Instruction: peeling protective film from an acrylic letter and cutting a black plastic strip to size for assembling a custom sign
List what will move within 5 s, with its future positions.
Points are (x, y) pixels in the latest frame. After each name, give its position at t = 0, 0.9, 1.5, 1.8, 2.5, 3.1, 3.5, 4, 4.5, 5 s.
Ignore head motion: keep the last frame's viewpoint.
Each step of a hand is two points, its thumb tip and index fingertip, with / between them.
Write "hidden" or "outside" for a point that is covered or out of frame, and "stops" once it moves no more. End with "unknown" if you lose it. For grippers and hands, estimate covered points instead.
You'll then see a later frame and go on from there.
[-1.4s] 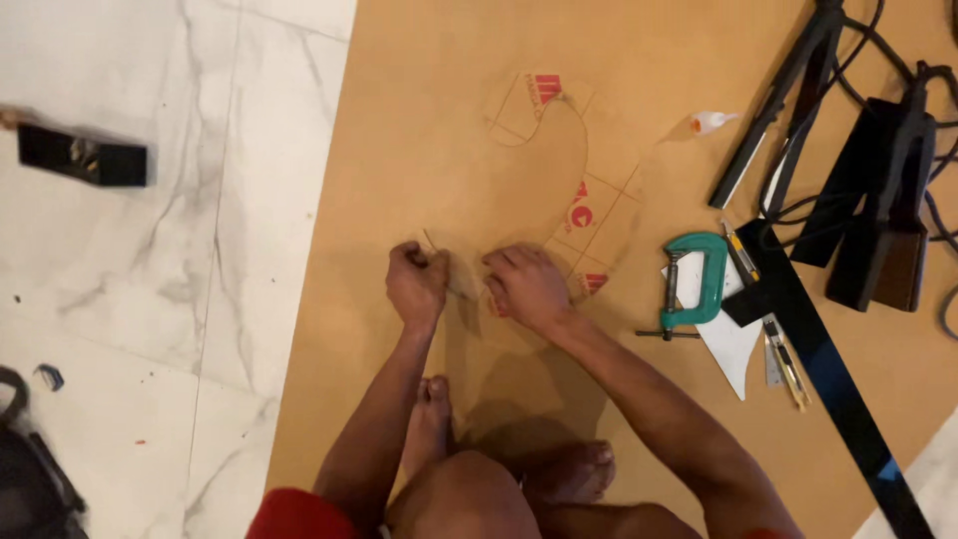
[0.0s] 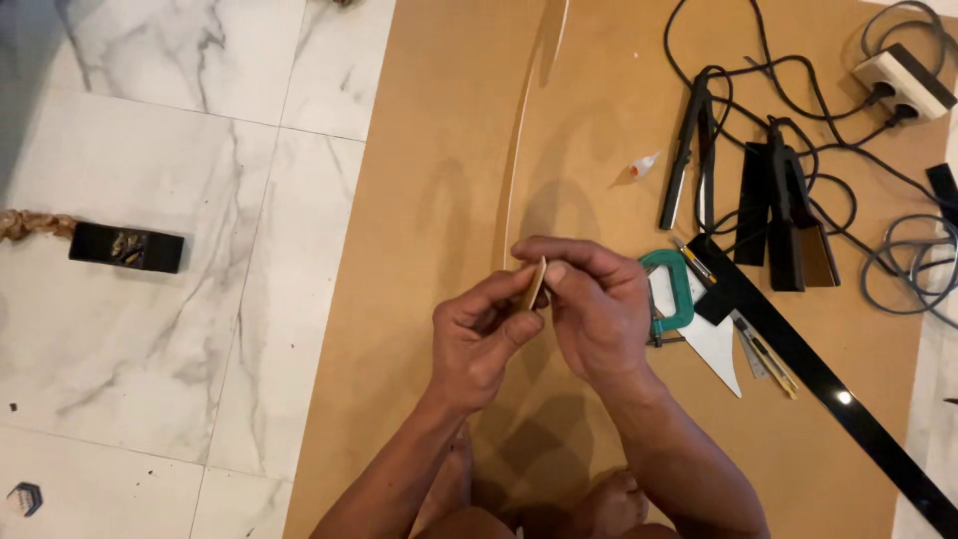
white curved acrylic letter: (516, 172) (532, 207) (530, 201) (536, 201) (541, 200) (550, 202) (551, 202) (548, 204) (552, 203) (559, 204)
brown protective paper film: (533, 287) (542, 311) (540, 310) (543, 315) (544, 316) (549, 317) (552, 321) (556, 326) stops
left hand: (538, 317)/(530, 267) (543, 341)/(541, 299) (541, 340)/(540, 300) (545, 343)/(543, 302) (543, 344)/(543, 307) (549, 345)/(551, 307) (552, 351)/(554, 312) (557, 354)/(559, 316) stops
right hand: (550, 266)/(539, 242) (558, 291)/(544, 282) (553, 292)/(540, 283) (559, 296)/(543, 285) (560, 300)/(544, 290) (561, 303)/(548, 288) (564, 308)/(551, 295) (569, 312)/(556, 299) stops

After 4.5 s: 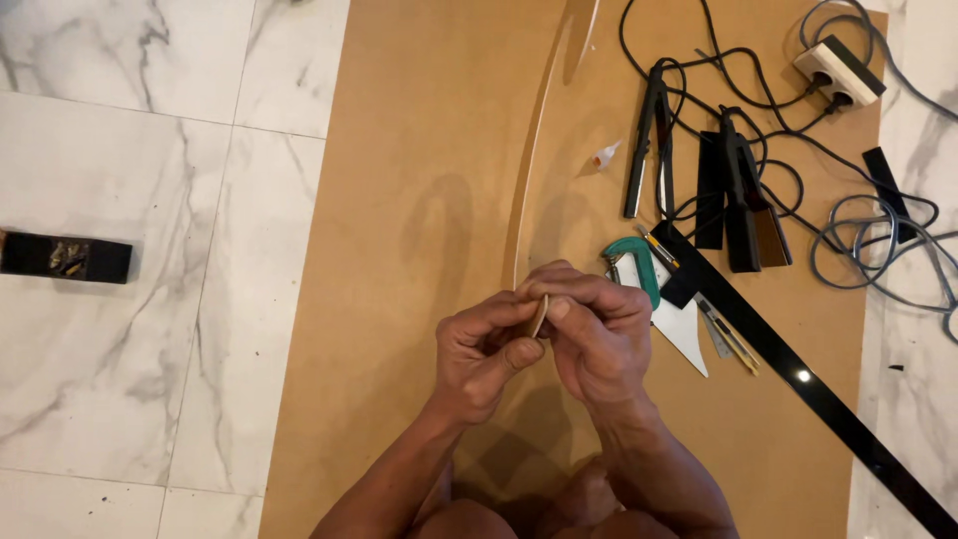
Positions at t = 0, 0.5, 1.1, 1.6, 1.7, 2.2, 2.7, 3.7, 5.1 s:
white curved acrylic letter: (525, 186) (533, 187) (535, 187) (541, 187) (542, 186) (549, 181) (533, 177) (548, 205) (517, 215)
brown protective paper film: (537, 317) (538, 315) (539, 317) hidden hidden hidden hidden (546, 295) (509, 269)
left hand: (538, 346)/(537, 308) (537, 343)/(539, 306) (536, 346)/(537, 307) (535, 345)/(536, 309) (534, 345)/(535, 309) (522, 331)/(528, 296) (523, 328)/(525, 289) (514, 298)/(521, 247) (483, 268)/(497, 234)
right hand: (551, 303)/(535, 287) (551, 302)/(536, 286) (551, 304)/(539, 288) (539, 303)/(531, 292) (538, 301)/(531, 291) (539, 290)/(528, 280) (540, 294)/(530, 275) (559, 294)/(563, 304) (528, 283)/(557, 257)

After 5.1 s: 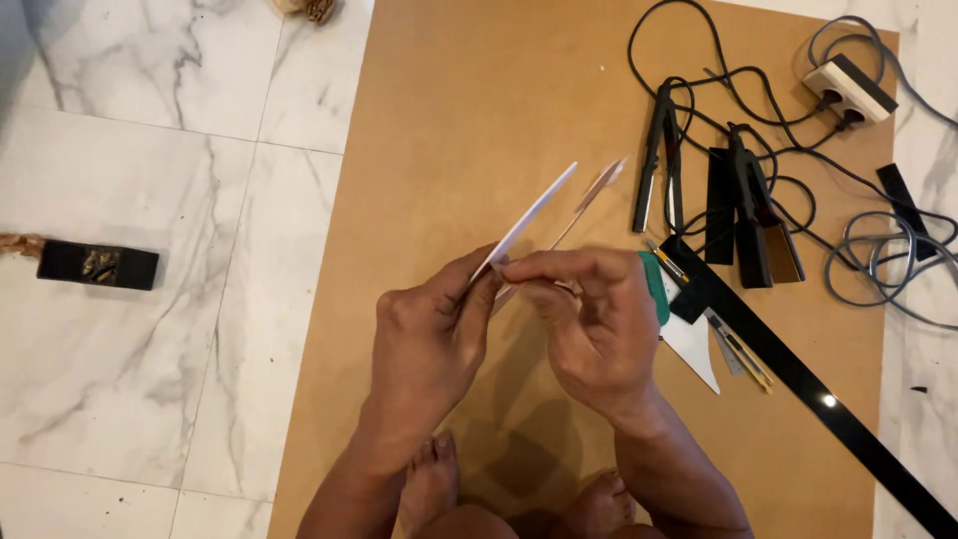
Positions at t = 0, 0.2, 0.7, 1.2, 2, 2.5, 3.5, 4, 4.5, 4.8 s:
white curved acrylic letter: (521, 228) (518, 245) (549, 249) (545, 239) (524, 241) (529, 228) (507, 231) (520, 229) (517, 186) (494, 207)
brown protective paper film: (512, 279) (514, 282) (530, 279) (519, 322) (497, 316) (514, 270) (481, 277) (494, 307) (476, 268) (457, 282)
left hand: (488, 277)/(503, 245) (503, 284)/(520, 250) (487, 282)/(494, 267) (491, 297)/(488, 270) (466, 244)/(433, 213) (487, 282)/(480, 289) (444, 291)/(448, 285) (469, 302)/(459, 291) (438, 307)/(437, 304) (420, 301)/(421, 291)
right hand: (530, 292)/(559, 267) (509, 273)/(532, 260) (580, 265)/(592, 253) (516, 267)/(541, 243) (547, 276)/(564, 277) (552, 243)/(558, 234) (496, 280)/(511, 297) (446, 343)/(491, 275) (492, 264)/(516, 277) (491, 298)/(513, 315)

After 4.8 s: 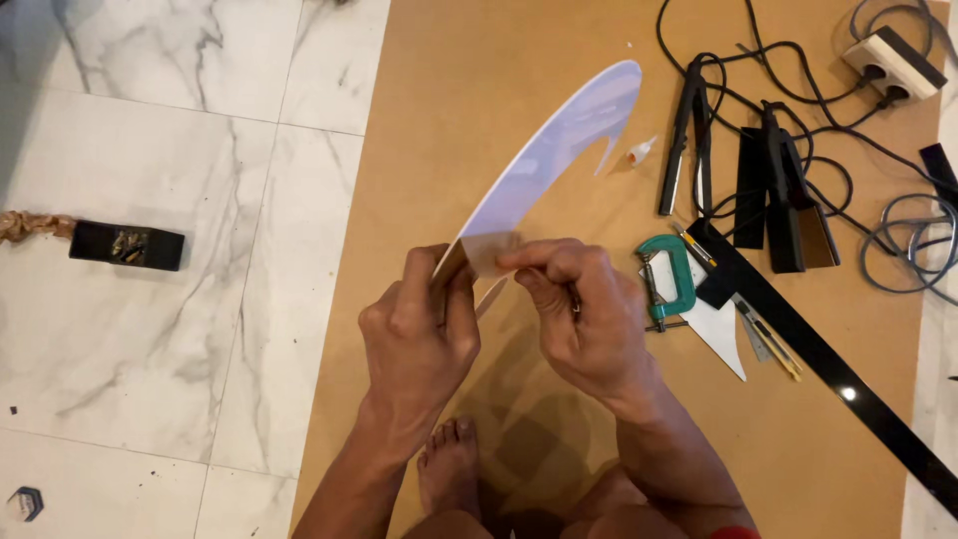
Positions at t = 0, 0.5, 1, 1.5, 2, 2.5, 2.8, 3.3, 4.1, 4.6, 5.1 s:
white curved acrylic letter: (527, 180) (558, 210) (522, 195) (536, 198) (524, 192) (528, 204) (528, 218) (514, 231) (478, 218) (513, 204) (515, 185)
brown protective paper film: (491, 255) (547, 287) (477, 268) (503, 267) (466, 280) (486, 287) (521, 284) (528, 296) (517, 302) (493, 314) (451, 333)
left hand: (450, 276)/(452, 265) (477, 294)/(490, 274) (452, 289)/(456, 273) (454, 298)/(458, 284) (436, 294)/(441, 275) (453, 303)/(463, 271) (457, 316)/(476, 268) (457, 309)/(461, 271) (442, 292)/(428, 242) (441, 281)/(407, 226) (421, 271)/(391, 217)
right hand: (525, 271)/(549, 289) (477, 278)/(497, 276) (489, 286)/(501, 292) (468, 269)/(501, 240) (483, 292)/(478, 294) (461, 300)/(472, 255) (471, 289)/(484, 276) (485, 299)/(503, 297) (471, 301)/(512, 316) (446, 345)/(458, 292) (441, 346)/(452, 357)

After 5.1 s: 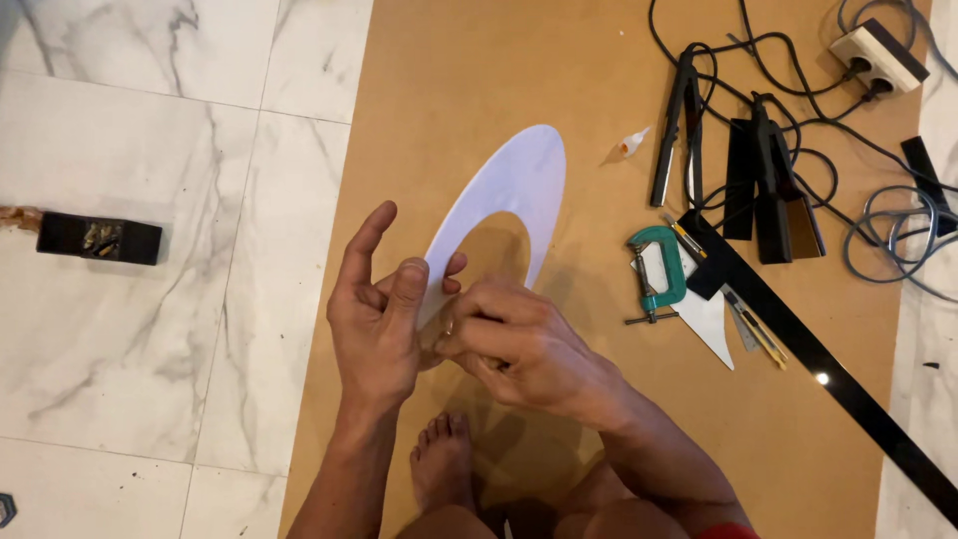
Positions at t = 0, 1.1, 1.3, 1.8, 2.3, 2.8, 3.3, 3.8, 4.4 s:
white curved acrylic letter: (516, 177) (511, 213) (507, 189) (564, 200) (510, 269) (541, 255) (554, 212) (550, 192) (563, 174)
brown protective paper film: (452, 329) (515, 308) (517, 313) (533, 301) (573, 232) hidden hidden hidden hidden
left hand: (421, 265)/(387, 209) (493, 268)/(496, 206) (484, 243)/(494, 202) (404, 199)/(476, 199) (369, 281)/(438, 274) (342, 261)/(410, 228) (326, 254)/(366, 220) (414, 296)/(410, 296) (447, 296)/(460, 295)
right hand: (442, 343)/(453, 354) (467, 296)/(469, 303) (468, 313)/(473, 310) (561, 283)/(558, 278) (571, 268)/(565, 195) (495, 80)/(482, 41) (596, 242)/(599, 217) (595, 208)/(598, 186) (583, 238)/(590, 225)

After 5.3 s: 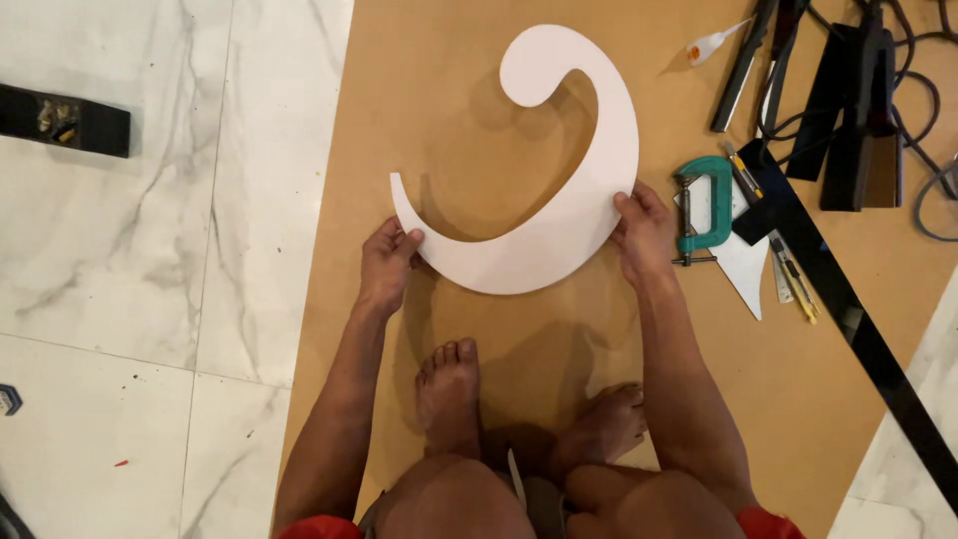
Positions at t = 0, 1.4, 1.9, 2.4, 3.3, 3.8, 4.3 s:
white curved acrylic letter: (584, 222) (577, 255) (588, 256) (634, 223) stops
long black plastic strip: (853, 322) (933, 367) outside outside outside (944, 318) (842, 333)
left hand: (418, 233)/(417, 222) (452, 245)/(429, 221) (481, 248)/(456, 224) (637, 221)/(641, 192) (705, 224)/(708, 220) (655, 247)/(649, 239) (684, 252)/(680, 249)
right hand: (616, 193)/(622, 181) (789, 243)/(807, 226) (788, 245)/(820, 216) (809, 251)/(819, 235) (745, 282)/(753, 284) (743, 269)/(741, 270) (705, 281)/(699, 285)

